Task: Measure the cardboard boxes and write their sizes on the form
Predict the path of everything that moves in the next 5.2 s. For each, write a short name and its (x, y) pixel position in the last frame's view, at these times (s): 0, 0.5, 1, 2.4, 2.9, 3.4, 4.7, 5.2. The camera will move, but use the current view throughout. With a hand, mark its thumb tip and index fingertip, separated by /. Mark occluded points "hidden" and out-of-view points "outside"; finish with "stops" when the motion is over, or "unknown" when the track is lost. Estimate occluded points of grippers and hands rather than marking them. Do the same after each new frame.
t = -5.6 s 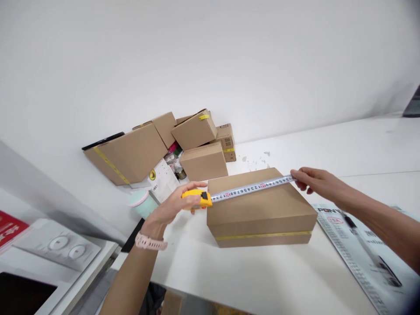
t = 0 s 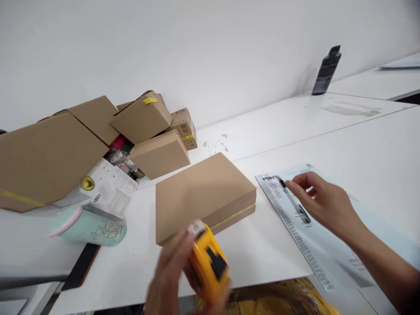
yellow tape measure: (206, 262) (186, 197) (181, 198) stops
black and clear pen: (293, 199) (308, 190) (312, 186) (313, 183) (314, 183) (313, 181) (313, 178) (313, 176)
left hand: (210, 267)/(189, 227) (202, 202)/(195, 182) (312, 246)/(292, 211) unknown
right hand: (286, 185)/(294, 191) (297, 175)/(287, 175) (287, 179)/(277, 185) (283, 190)/(296, 199) (284, 189)/(296, 198) stops

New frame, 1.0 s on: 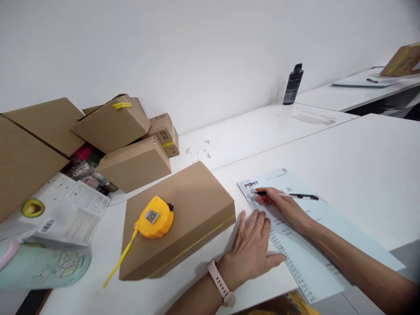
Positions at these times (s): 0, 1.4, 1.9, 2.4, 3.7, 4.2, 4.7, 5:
right hand: (266, 188)/(257, 193) (263, 198)/(275, 207) (263, 197)/(275, 206) (263, 197)/(276, 206) (264, 197)/(276, 204) stops

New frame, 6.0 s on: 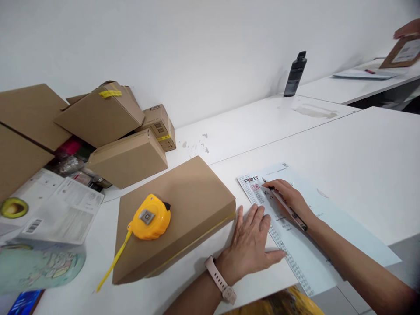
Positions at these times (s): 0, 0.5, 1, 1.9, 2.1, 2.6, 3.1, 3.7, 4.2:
yellow tape measure: (150, 218) (162, 214) (212, 252) (84, 246) (86, 241) (93, 237) (88, 243) (93, 240) (113, 263)
black and clear pen: (285, 206) (291, 233) stops
left hand: (292, 256)/(271, 217) (175, 223)/(150, 204) outside/(181, 230) (53, 267)/(78, 239) (58, 254)/(83, 233) (61, 254)/(87, 232) (61, 258)/(87, 234) (65, 257)/(86, 236) outside/(74, 263)
right hand: (271, 192)/(262, 187) (274, 188)/(268, 180) (240, 240)/(225, 240) (214, 163)/(221, 170) (207, 168)/(215, 178) (197, 174)/(206, 178) (194, 175)/(204, 178) (196, 175)/(204, 175) (184, 178)/(184, 185)

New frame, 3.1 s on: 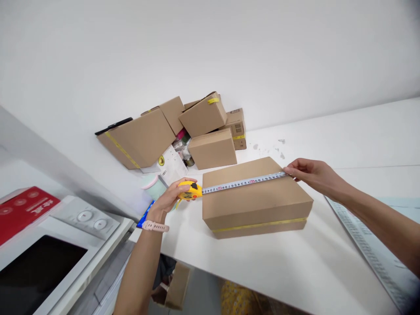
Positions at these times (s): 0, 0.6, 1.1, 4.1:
yellow tape measure: (190, 190) (192, 190) (209, 205) (212, 250)
flat cardboard box with yellow tape: (255, 198) (255, 198) (255, 198) (283, 208)
left hand: (193, 186)/(197, 183) (195, 187)/(197, 183) (216, 206)/(209, 188) (211, 266)/(209, 228)
right hand: (283, 167)/(288, 175) (282, 169)/(286, 173) (285, 162)/(272, 172) (374, 236)/(346, 209)

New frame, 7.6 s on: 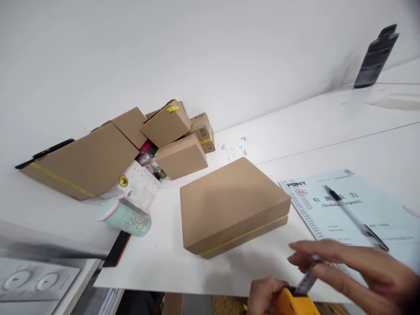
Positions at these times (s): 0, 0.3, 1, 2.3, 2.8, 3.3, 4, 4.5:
yellow tape measure: (295, 303) (253, 256) (204, 200) stops
black and clear pen: (355, 217) (355, 217) (368, 192) (355, 183) (352, 183) stops
right hand: (318, 264)/(297, 220) (340, 194)/(354, 202) (336, 182)/(337, 181) (314, 198)/(329, 209) stops

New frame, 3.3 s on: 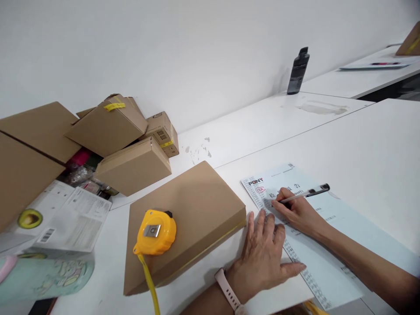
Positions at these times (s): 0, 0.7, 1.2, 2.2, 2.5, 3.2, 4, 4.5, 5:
yellow tape measure: (156, 233) (156, 233) (156, 233) (156, 233) (156, 233) (156, 233) (156, 233) (159, 230) outside
black and clear pen: (301, 195) (300, 195) (300, 194) (302, 194) (301, 194) (301, 195) (288, 222) (294, 273) (294, 273)
left hand: (311, 269)/(284, 227) (312, 269)/(284, 226) (310, 267)/(283, 226) (310, 267)/(284, 226) (309, 267)/(283, 227) (309, 267)/(283, 226) (300, 257)/(290, 231) (172, 231)/(143, 216) outside/(184, 251)
right hand: (269, 200)/(281, 208) (270, 201)/(281, 207) (271, 201)/(282, 207) (271, 200)/(283, 206) (272, 200)/(283, 207) (273, 199)/(284, 206) (285, 198)/(266, 190) (287, 190)/(279, 181) (227, 273)/(227, 300)

